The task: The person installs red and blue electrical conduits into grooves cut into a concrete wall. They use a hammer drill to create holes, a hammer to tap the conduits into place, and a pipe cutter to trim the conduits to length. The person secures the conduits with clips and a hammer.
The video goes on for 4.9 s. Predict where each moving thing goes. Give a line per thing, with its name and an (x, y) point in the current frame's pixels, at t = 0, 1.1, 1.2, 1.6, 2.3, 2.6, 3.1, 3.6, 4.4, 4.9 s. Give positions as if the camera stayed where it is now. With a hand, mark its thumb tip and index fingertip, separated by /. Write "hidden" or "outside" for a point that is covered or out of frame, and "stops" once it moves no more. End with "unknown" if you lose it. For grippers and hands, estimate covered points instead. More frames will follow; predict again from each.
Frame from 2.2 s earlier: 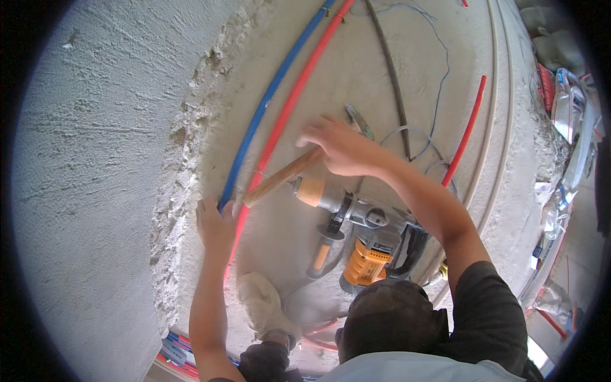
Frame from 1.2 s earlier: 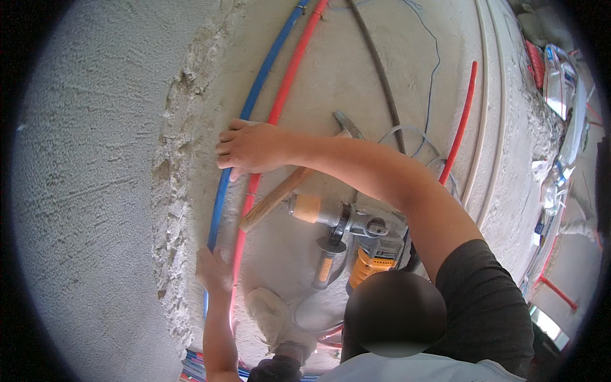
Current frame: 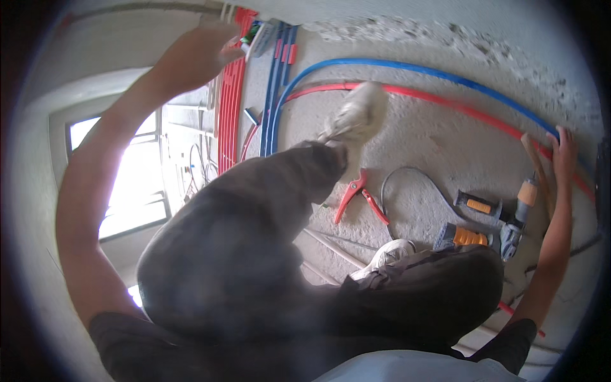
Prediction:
long blue conduit: (468, 84) (350, 67) (349, 67) (355, 61) (387, 62) (377, 53) (350, 38) (397, 56) (434, 71) (415, 89)
left hand: (244, 54)/(237, 45) (291, 137)/(288, 136) (290, 138)/(286, 138) (283, 137)/(279, 139) (280, 132)/(275, 133) (281, 130)/(278, 131) (271, 109)/(269, 108) (261, 117)/(264, 108) (241, 108)/(246, 99) (251, 125)/(256, 116)
right hand: (555, 134)/(560, 126) (330, 76)/(325, 62) (332, 74)/(328, 61) (334, 66)/(336, 58) (305, 125)/(314, 112) (329, 95)/(336, 87) (314, 112)/(320, 103) (420, 70)/(424, 81) (466, 101)/(494, 116) (467, 102)/(486, 111)

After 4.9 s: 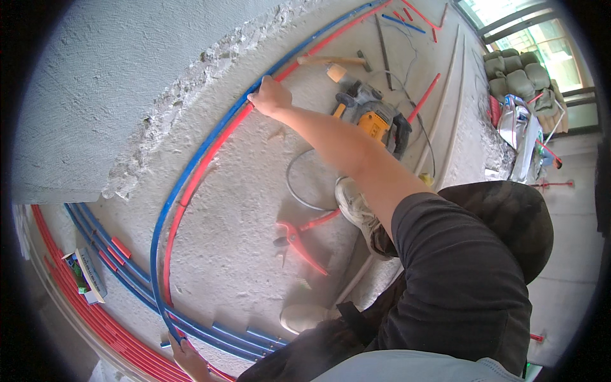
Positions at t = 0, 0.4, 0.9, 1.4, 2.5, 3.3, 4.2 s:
long blue conduit: (218, 129) (214, 131) (186, 151) (204, 138) (194, 162) (189, 173) (214, 119)
left hand: (178, 341)/(169, 332) (195, 347)/(184, 340) (184, 330)/(180, 327) (182, 338)/(173, 335) (184, 321)/(183, 315) (193, 320)/(190, 318) (179, 321)/(168, 317)
right hand: (248, 97)/(260, 87) (247, 96)/(249, 85) (249, 89)/(245, 79) (243, 102)/(239, 93) (276, 152)/(266, 143) (384, 134)/(369, 126) (380, 150)/(373, 136)

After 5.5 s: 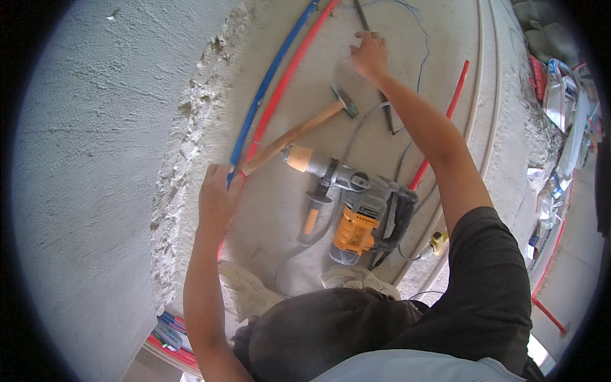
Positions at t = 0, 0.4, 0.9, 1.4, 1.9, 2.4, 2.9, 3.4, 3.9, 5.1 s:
long blue conduit: (238, 151) (241, 144) (241, 144) (241, 144) (241, 144) (241, 144) (241, 144) (241, 144) (241, 144) (215, 214)
wooden-handled hammer: (303, 129) (320, 120) (304, 21) outside outside outside (264, 84) (355, 114) (348, 118) hidden
left hand: (239, 179)/(231, 170) (271, 152)/(268, 144) (254, 12)/(251, 8) outside outside outside (234, 104)/(220, 108) (319, 143)/(314, 131) (233, 266)/(237, 253) (294, 368)/(288, 368)
right hand: (354, 47)/(361, 36) (349, 105)/(346, 90) (321, 41)/(336, 30) (305, 20)/(329, 16) (310, 18)/(329, 13) (308, 18)/(327, 12) (325, 22)/(334, 16) (327, 5)/(329, 2) (333, 67)/(340, 65) (229, 180)/(220, 180)

